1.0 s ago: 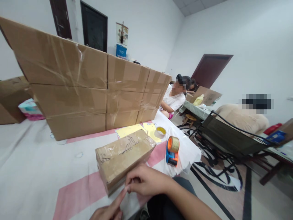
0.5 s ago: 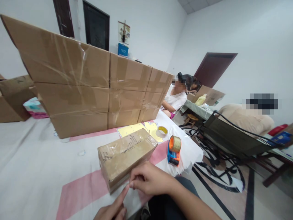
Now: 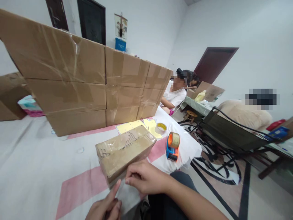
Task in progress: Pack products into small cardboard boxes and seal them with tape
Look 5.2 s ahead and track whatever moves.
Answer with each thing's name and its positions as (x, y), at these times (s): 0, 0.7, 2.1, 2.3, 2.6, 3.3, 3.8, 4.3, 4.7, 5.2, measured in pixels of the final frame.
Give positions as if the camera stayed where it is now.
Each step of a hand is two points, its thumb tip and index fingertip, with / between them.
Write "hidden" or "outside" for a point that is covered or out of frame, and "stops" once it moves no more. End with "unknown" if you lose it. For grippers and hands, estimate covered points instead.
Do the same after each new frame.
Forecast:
strip of clear tape: (123, 181) (129, 157) (123, 143) (121, 143) (119, 143) (117, 143) stops
right hand: (126, 183)/(130, 185) (133, 141)/(136, 143) (138, 128)/(141, 130) (132, 134)/(136, 136) (130, 138)/(132, 138) (131, 139)/(131, 138) (129, 146)/(129, 139) (125, 153)/(130, 140) (129, 149)/(129, 139) (131, 146)/(129, 137)

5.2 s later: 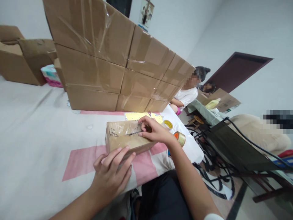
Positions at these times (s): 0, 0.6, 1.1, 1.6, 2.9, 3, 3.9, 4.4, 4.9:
strip of clear tape: (127, 128) (128, 128) (128, 128) (128, 128) (135, 128) stops
right hand: (139, 135)/(139, 125) (140, 134)/(139, 125) (140, 133)/(140, 124) (140, 131)/(144, 127) (146, 136)/(144, 131) (144, 141)/(141, 132) (144, 142)/(140, 134) (146, 133)/(142, 132) (142, 137)/(138, 133)

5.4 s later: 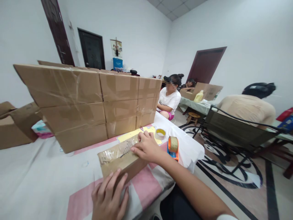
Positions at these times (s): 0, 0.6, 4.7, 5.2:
small cardboard box with torn top: (123, 160) (121, 162) (199, 129) (177, 119)
right hand: (129, 153)/(131, 151) (127, 158)/(127, 154) (189, 136)/(208, 133) (172, 125)/(187, 121)

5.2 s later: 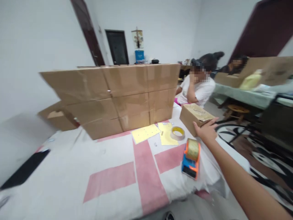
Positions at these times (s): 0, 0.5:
small cardboard box with torn top: (196, 119) (170, 116)

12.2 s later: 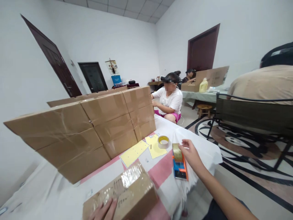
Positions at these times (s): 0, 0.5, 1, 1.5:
orange and blue tape dispenser: (179, 162) (178, 161) (174, 167) (177, 175)
right hand: (179, 144)/(180, 141) (175, 151)/(175, 150) (170, 156)/(169, 156) (181, 160)/(173, 167)

